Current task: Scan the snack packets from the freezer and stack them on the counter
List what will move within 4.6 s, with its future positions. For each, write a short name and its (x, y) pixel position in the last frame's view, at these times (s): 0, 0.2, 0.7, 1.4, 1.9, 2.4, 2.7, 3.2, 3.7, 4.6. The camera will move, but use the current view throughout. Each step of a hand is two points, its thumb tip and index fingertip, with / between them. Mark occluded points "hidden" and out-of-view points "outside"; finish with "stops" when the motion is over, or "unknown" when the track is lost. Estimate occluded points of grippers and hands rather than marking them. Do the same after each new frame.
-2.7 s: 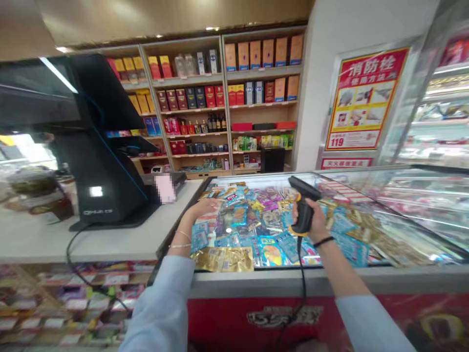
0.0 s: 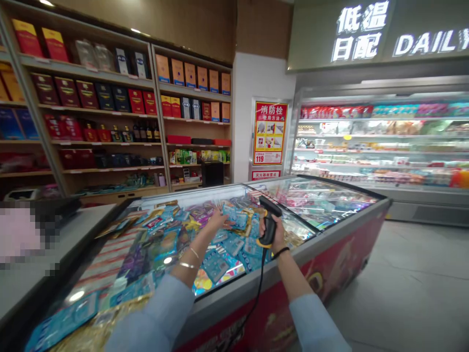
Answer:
black and yellow barcode scanner: (269, 220) (286, 227) (284, 230) (179, 233) (180, 232) (181, 231) (181, 231) (176, 233) (174, 237) (174, 237)
blue snack packet with red label: (155, 223) (155, 223) (155, 223) (155, 223) (156, 222) (156, 223) (153, 219) (126, 223) (131, 221) (130, 221)
left hand: (228, 215)/(227, 208) (233, 220)/(232, 213) (199, 218)/(201, 214) (139, 238)/(142, 231) (150, 227)/(146, 219) (155, 229)/(147, 222) (149, 225)/(150, 217) (135, 227)/(133, 220) (128, 230)/(131, 218) (130, 229)/(126, 219)
right hand: (272, 216)/(265, 217) (286, 221)/(279, 222) (286, 225)/(279, 227) (175, 226)/(174, 235) (177, 225)/(174, 234) (179, 223)/(176, 235) (179, 222)/(177, 232) (171, 225)/(171, 236) (169, 230)/(171, 236) (169, 232)/(170, 237)

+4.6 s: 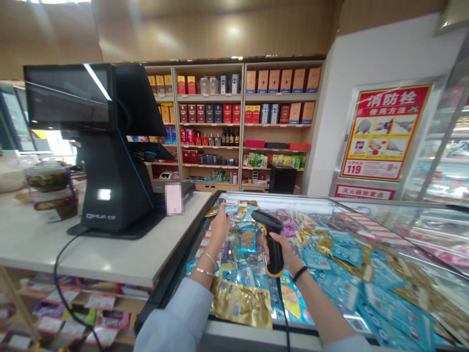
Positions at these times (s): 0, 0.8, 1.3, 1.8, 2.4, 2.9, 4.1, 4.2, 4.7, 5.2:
black and yellow barcode scanner: (272, 240) (272, 238) (273, 239) (396, 248) (446, 289) (443, 289) (449, 288) (448, 289) (456, 289) (369, 247)
blue snack packet with red label: (230, 209) (233, 210) (235, 214) (279, 209) (331, 240) (337, 238) (345, 238) stops
left hand: (229, 216)/(226, 207) (231, 215)/(227, 205) (233, 218)/(229, 208) (296, 219)/(287, 206) (336, 252)/(327, 237) (336, 247)/(328, 238) (335, 248)/(331, 243) (332, 247)/(330, 243) (337, 255)/(334, 244) (280, 219)/(280, 215)
right hand: (269, 232)/(266, 237) (270, 230)/(265, 233) (272, 227)/(268, 234) (396, 238)/(379, 242) (448, 278)/(424, 275) (450, 279)/(424, 273) (456, 278)/(428, 278) (460, 280)/(431, 277) (467, 284)/(444, 287) (371, 242)/(355, 241)

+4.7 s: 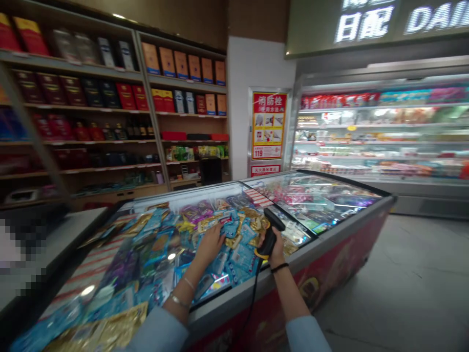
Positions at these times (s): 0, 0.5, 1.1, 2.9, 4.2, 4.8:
black and yellow barcode scanner: (270, 231) (224, 227) (157, 243) (156, 243) (146, 252) (152, 252)
blue snack packet: hidden hidden (118, 235) (105, 240) (113, 238) (118, 240)
left hand: (224, 234)/(225, 226) (167, 224)/(171, 219) (93, 263)/(96, 263) (103, 245)/(105, 243) (113, 247)/(114, 236) (114, 247)/(111, 237)
right hand: (272, 227)/(268, 232) (223, 224)/(218, 225) (153, 237)/(153, 250) (152, 236)/(152, 250) (140, 245)/(141, 250) (146, 243)/(147, 250)

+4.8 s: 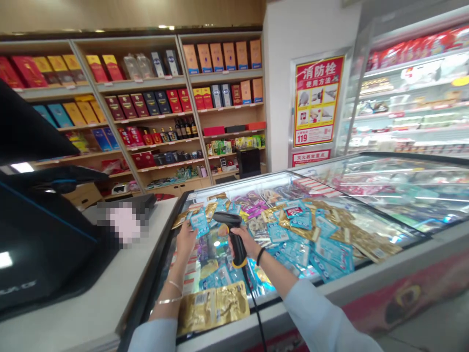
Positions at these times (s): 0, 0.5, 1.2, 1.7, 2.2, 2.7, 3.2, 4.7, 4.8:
black and yellow barcode scanner: (234, 236) (292, 229) (356, 226) (361, 227) (362, 228) (366, 223) (290, 211) hidden (235, 228)
blue snack packet: (199, 223) (244, 227) (292, 211) (292, 210) (293, 210) (289, 214) stops
left hand: (195, 228)/(191, 220) (240, 228)/(236, 210) (289, 215)/(283, 209) (295, 216)/(284, 210) (289, 214)/(282, 208) (278, 202)/(275, 199) (211, 201)/(212, 200) unknown
right hand: (230, 227)/(229, 234) (291, 219)/(286, 229) (360, 218)/(345, 219) (363, 222)/(349, 222) (365, 222)/(350, 222) (368, 217)/(356, 218) (291, 208)/(282, 209) unknown

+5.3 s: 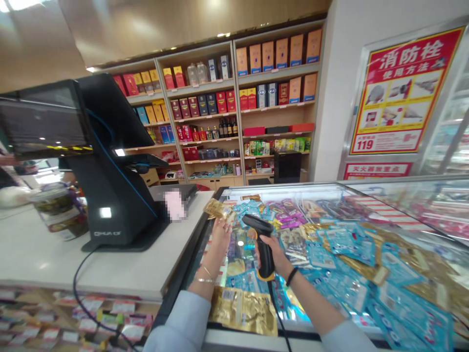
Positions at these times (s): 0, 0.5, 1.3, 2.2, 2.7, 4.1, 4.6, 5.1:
black and yellow barcode scanner: (263, 244) (266, 244) (267, 243) (279, 247) (370, 241) (467, 275) outside outside
gold snack packet: (216, 210) (225, 212) (227, 212) (221, 206) (296, 204) (325, 231) (319, 229) (318, 233)
left hand: (225, 216)/(224, 214) (233, 217)/(232, 214) (236, 218)/(235, 215) (228, 211)/(229, 212) (310, 217)/(303, 222) (331, 234)/(321, 225) (336, 237)/(328, 231) (327, 217)/(323, 212)
right hand: (258, 234)/(258, 244) (262, 234)/(259, 238) (263, 235)/(259, 237) (277, 239)/(270, 241) (373, 230)/(356, 237) (443, 250)/(419, 243) outside outside

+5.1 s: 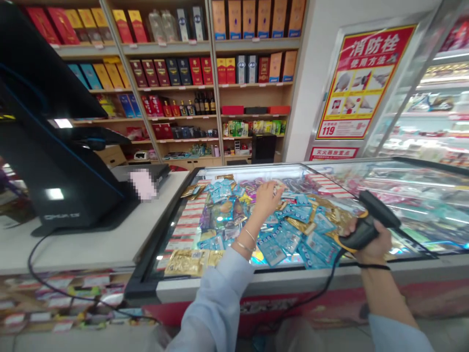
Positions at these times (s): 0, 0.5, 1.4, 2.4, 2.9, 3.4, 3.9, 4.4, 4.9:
black and yellow barcode scanner: (369, 222) (258, 211) (242, 208) (235, 215) (234, 218) (233, 218) (234, 219) (242, 218) (323, 217)
blue snack packet: (223, 209) (223, 209) (214, 196) (201, 192) (197, 192) (196, 192) (195, 191) (206, 194) hidden
left hand: (281, 189)/(279, 185) (216, 225)/(216, 215) (217, 206)/(210, 204) (196, 191)/(196, 189) (192, 192)/(192, 189) (191, 193)/(191, 188) (191, 193)/(191, 189) (205, 196)/(203, 192) unknown
right hand: (371, 220)/(362, 216) (257, 206)/(253, 211) (241, 203)/(237, 206) (232, 210)/(231, 212) (230, 212)/(229, 215) (229, 214)/(227, 215) (230, 214)/(228, 215) (241, 211)/(237, 215) (322, 211)/(312, 212)

